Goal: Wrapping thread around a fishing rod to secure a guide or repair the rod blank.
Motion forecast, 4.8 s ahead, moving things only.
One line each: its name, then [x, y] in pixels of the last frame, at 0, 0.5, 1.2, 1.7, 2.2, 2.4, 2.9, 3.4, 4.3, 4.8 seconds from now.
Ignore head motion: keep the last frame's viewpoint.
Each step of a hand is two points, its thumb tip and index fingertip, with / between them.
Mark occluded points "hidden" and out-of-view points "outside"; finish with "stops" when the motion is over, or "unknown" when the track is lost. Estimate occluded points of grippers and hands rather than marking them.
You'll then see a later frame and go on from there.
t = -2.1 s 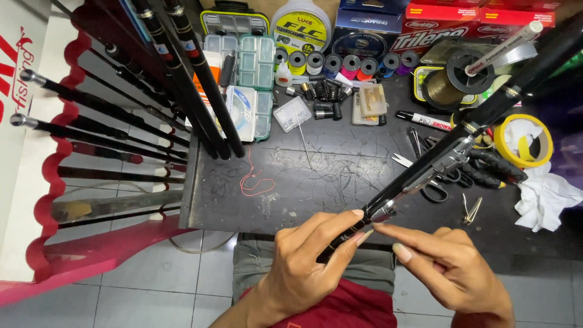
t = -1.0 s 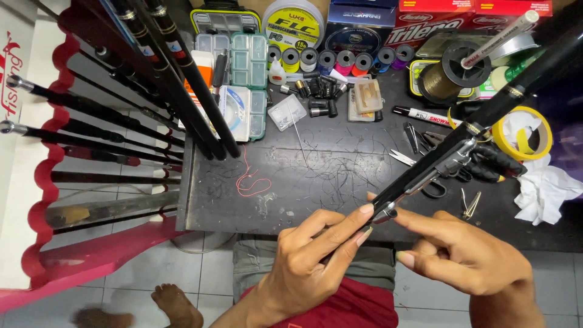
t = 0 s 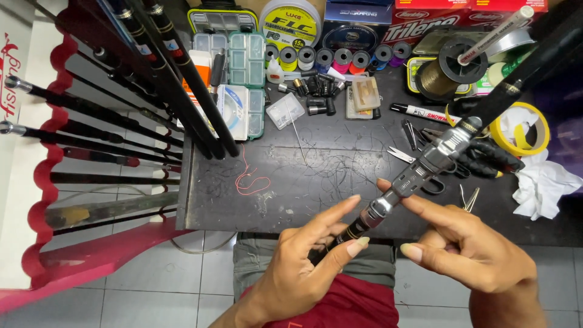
black fishing rod with silver reel seat: [450, 146] [454, 152] [454, 143] [448, 137] [449, 136] [447, 132] [458, 146] [442, 137] [444, 145] [442, 151]
thin olive wrapping thread: hidden hidden hidden [397, 224] [391, 237] [399, 229] [404, 230] [397, 227] stops
left hand: [357, 247]/[357, 201] [367, 240]/[348, 231] [364, 236]/[352, 222] [360, 238]/[354, 219] [352, 224]/[336, 216] [360, 231]/[341, 219] [360, 245]/[358, 232] [361, 250]/[360, 231] [342, 247]/[358, 235] [337, 241]/[367, 250]
right hand: [415, 255]/[399, 195] [406, 252]/[390, 180] [416, 248]/[401, 195] [415, 241]/[414, 244] [409, 278]/[411, 283] [420, 261]/[421, 266] [419, 248]/[419, 251] [414, 251]/[414, 255] [412, 254]/[413, 258] [406, 252]/[408, 256]

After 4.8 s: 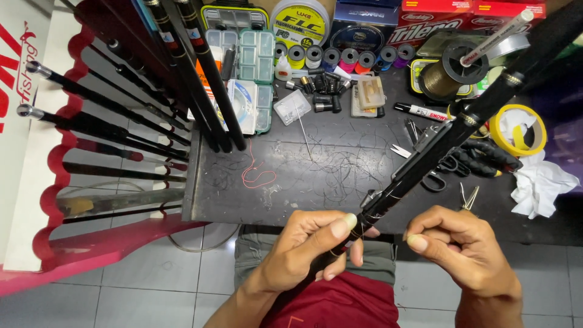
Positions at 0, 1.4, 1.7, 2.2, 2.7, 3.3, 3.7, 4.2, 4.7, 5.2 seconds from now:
black fishing rod with silver reel seat: [449, 138] [441, 140] [434, 144] [432, 140] [433, 138] [445, 139] [446, 136] [437, 129] [447, 136] [439, 132]
left hand: [348, 224]/[375, 235] [342, 207]/[372, 237] [343, 200]/[374, 238] [348, 205]/[372, 235] [350, 207]/[372, 236] [365, 230]/[349, 215] [368, 227]/[370, 217] [366, 223]/[352, 213] [368, 233]/[376, 225] [371, 229]/[373, 226]

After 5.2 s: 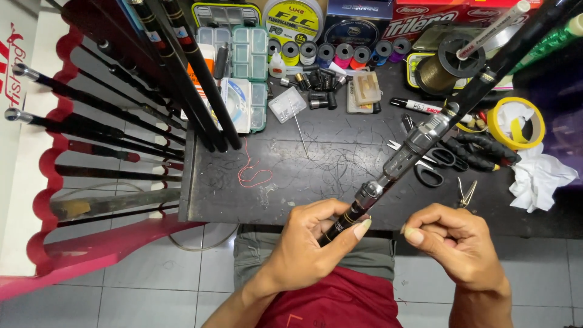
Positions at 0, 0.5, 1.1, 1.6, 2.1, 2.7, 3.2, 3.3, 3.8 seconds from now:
black fishing rod with silver reel seat: [433, 128] [435, 138] [405, 154] [359, 175] [336, 197] [346, 202] [317, 179] [318, 170] [376, 164]
thin olive wrapping thread: [394, 210] [393, 213] [380, 207] [362, 191] [396, 153] [428, 132] [404, 187] [455, 167] hidden
left hand: [366, 228]/[368, 224] [363, 236]/[374, 233] [349, 229]/[326, 254] [319, 245]/[314, 261] [306, 262]/[307, 264] [310, 262]/[310, 260] [280, 245]/[279, 243] [276, 240]/[275, 239] [309, 234]/[305, 230]
right hand: [409, 233]/[408, 239] [402, 233]/[402, 238] [395, 221]/[395, 215] [383, 162]/[389, 127] [430, 94]/[431, 100] outside [532, 101]/[533, 98] [498, 139]/[501, 116] [365, 253]/[352, 179]

